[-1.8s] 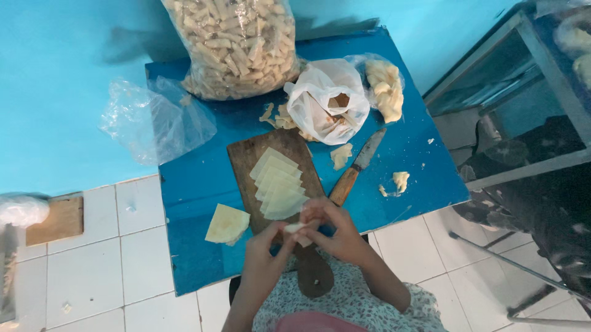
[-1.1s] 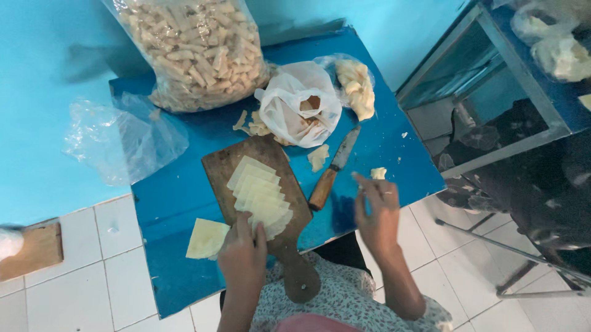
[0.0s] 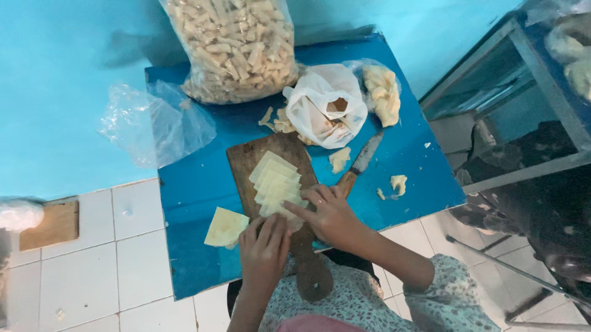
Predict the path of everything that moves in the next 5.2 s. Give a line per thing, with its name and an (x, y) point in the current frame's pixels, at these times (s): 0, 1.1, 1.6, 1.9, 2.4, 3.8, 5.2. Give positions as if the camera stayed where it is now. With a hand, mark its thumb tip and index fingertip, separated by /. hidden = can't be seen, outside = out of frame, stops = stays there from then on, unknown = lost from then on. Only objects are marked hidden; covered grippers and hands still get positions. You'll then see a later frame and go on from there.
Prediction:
left hand: (287, 234)/(281, 219) (290, 232)/(283, 216) (291, 228)/(275, 206) (289, 218)/(273, 199) (286, 209)/(269, 190) (277, 206)/(269, 186) (279, 206)/(270, 184)
right hand: (309, 217)/(286, 200) (307, 203)/(283, 189) (306, 196)/(284, 176) (305, 196)/(279, 180) (297, 184)/(275, 169) (302, 185)/(278, 165) (307, 176)/(273, 162)

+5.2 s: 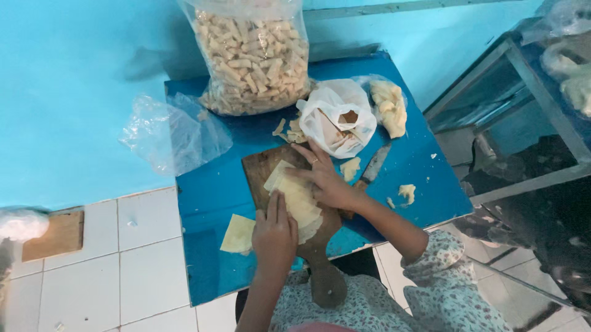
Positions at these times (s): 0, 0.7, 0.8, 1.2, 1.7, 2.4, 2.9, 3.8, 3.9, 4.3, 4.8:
white plastic spoon: hidden hidden hidden hidden hidden (358, 128) (359, 132) (358, 127) (360, 130) (331, 182) (309, 222)
left hand: (288, 215)/(279, 194) (290, 215)/(281, 193) (290, 215)/(281, 193) (289, 216)/(279, 193) (285, 214)/(275, 193) (291, 239)/(274, 227) (286, 236)/(276, 231) (280, 232)/(270, 216) (280, 232)/(269, 216) (281, 233)/(268, 215) (284, 238)/(269, 219)
right hand: (315, 186)/(282, 172) (307, 176)/(288, 160) (306, 180)/(283, 160) (307, 185)/(288, 170) (351, 130)/(358, 120) (358, 127)/(368, 106) (373, 126)/(389, 105) (372, 121)/(388, 98) (376, 124)/(393, 101) (356, 175)/(362, 150) (342, 220)/(347, 211)

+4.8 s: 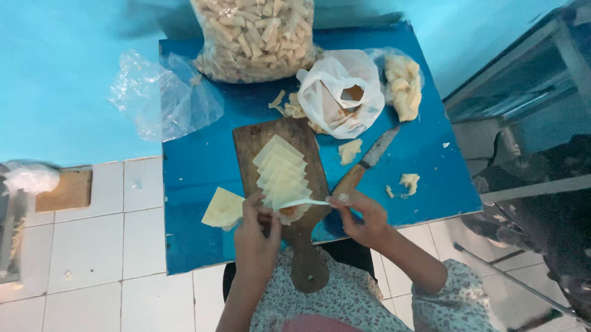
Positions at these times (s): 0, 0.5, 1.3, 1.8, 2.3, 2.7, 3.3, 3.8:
left hand: (276, 216)/(262, 195) (275, 215)/(262, 198) (284, 211)/(278, 198) (286, 211)/(279, 191) (287, 211)/(280, 195) (289, 217)/(287, 209) (283, 217)/(284, 207) (282, 216)/(282, 208)
right hand: (338, 204)/(343, 195) (340, 214)/(340, 216) (367, 127)/(381, 100) (309, 200)/(313, 175) (295, 214)/(301, 194) (299, 220)/(303, 194) (298, 223)/(296, 196) (293, 207)/(283, 183)

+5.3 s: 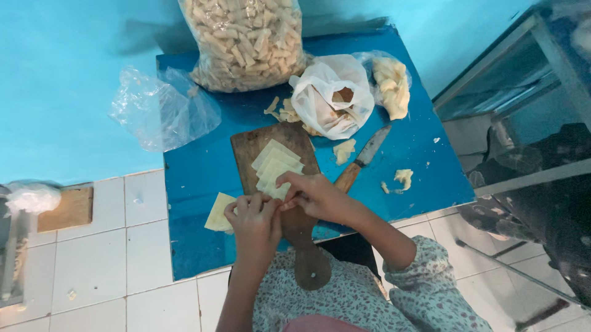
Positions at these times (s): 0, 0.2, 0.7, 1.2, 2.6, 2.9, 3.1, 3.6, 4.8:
white plastic spoon: hidden hidden hidden hidden hidden hidden hidden (343, 101) (312, 185)
thin pale pastry wrapper: (280, 198) (281, 197) (278, 194) (276, 190) (289, 60) hidden hidden hidden hidden
left hand: (277, 211)/(277, 205) (277, 207)/(278, 202) (275, 209)/(275, 202) (273, 205)/(273, 197) (278, 190)/(255, 172) (281, 204)/(262, 188) (281, 208)/(263, 194) (278, 205)/(273, 202) (274, 204)/(265, 192)
right hand: (294, 202)/(279, 186) (295, 200)/(279, 184) (286, 203)/(277, 185) (287, 201)/(275, 187) (302, 75)/(331, 43) outside (328, 88)/(332, 68) (350, 103)/(354, 92) (340, 177)/(353, 165)

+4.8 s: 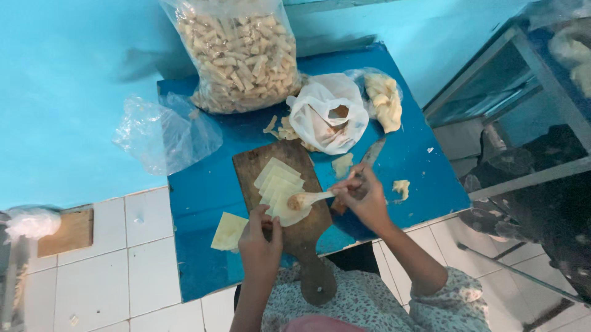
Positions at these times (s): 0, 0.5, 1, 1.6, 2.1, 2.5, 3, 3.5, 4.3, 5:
white plastic spoon: (312, 197) (299, 208) (345, 148) hidden hidden hidden hidden hidden hidden hidden
thin pale pastry wrapper: (292, 212) (292, 212) (294, 211) (295, 212) (293, 213) (291, 211) (289, 211) (288, 211) (283, 204) (282, 202)
left hand: (277, 219)/(267, 207) (278, 220)/(265, 205) (282, 219)/(277, 211) (285, 221)/(281, 209) (290, 224)/(289, 214) (291, 225)/(288, 215) (290, 230)/(288, 219) (288, 224)/(287, 216) (282, 217)/(283, 214) (279, 216)/(281, 211)
right hand: (339, 189)/(352, 177) (332, 222)/(333, 223) (361, 154)/(373, 151) (347, 155)/(352, 134) (309, 214)/(312, 192) (299, 224)/(303, 206) (303, 229)/(296, 214) (301, 228)/(298, 208) (297, 217)/(288, 198) (296, 208)/(282, 185)

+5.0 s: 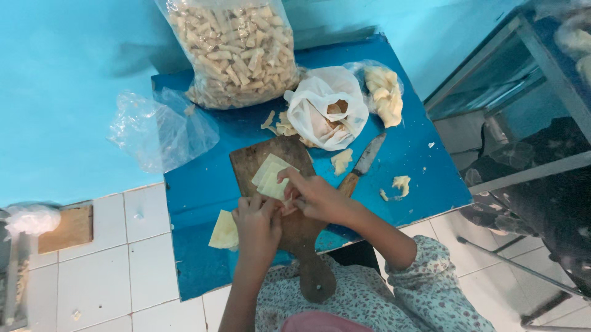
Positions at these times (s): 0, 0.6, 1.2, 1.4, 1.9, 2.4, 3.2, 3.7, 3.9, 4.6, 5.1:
white plastic spoon: hidden hidden hidden hidden hidden hidden hidden hidden hidden (337, 114) (350, 118)
thin pale pastry wrapper: (281, 198) (279, 197) (278, 194) (278, 194) (275, 191) (272, 192) (282, 181) hidden hidden hidden hidden
left hand: (278, 213)/(280, 207) (276, 213)/(276, 205) (278, 209)/(276, 202) (277, 210)/(276, 201) (276, 203)/(275, 197) (275, 200)/(267, 179) (281, 197)/(256, 176) (274, 195)/(259, 184) (276, 196)/(260, 194) (276, 207)/(257, 197) (276, 209)/(268, 208)
right hand: (295, 204)/(281, 181) (290, 207)/(277, 189) (289, 205)/(276, 186) (290, 203)/(275, 184) (285, 203)/(277, 190) (290, 207)/(275, 190) (290, 183)/(292, 147) unknown

